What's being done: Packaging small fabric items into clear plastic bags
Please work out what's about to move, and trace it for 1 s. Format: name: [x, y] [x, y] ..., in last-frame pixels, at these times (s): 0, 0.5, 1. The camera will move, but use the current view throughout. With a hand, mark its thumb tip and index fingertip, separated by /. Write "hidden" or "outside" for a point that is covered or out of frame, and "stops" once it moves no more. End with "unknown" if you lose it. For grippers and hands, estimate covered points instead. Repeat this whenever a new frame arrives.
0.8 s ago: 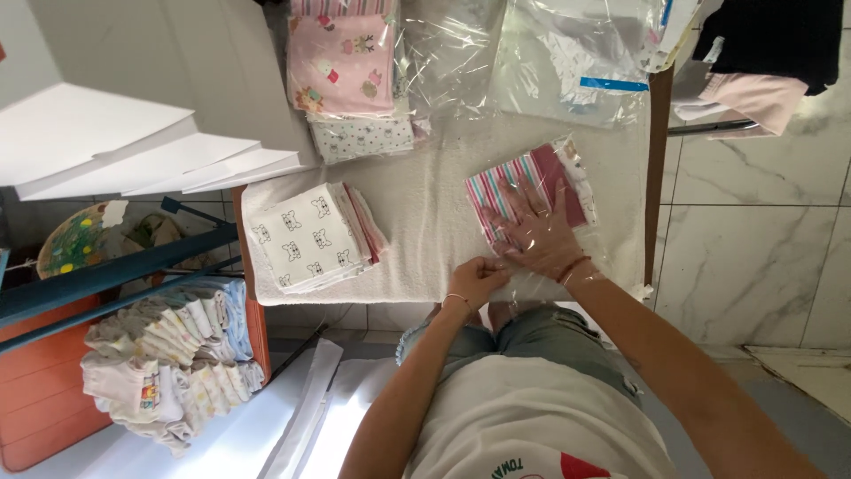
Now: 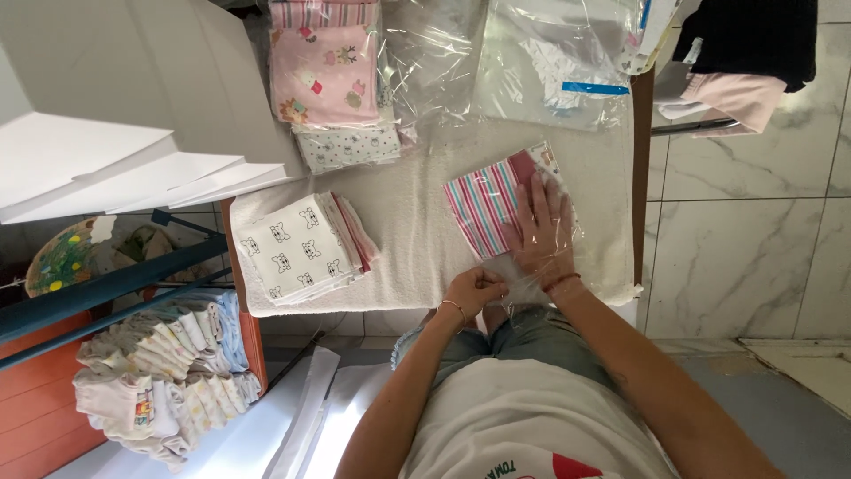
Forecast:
left hand: [509, 288]/[501, 281] [486, 244]/[468, 239] [487, 247]/[491, 193]

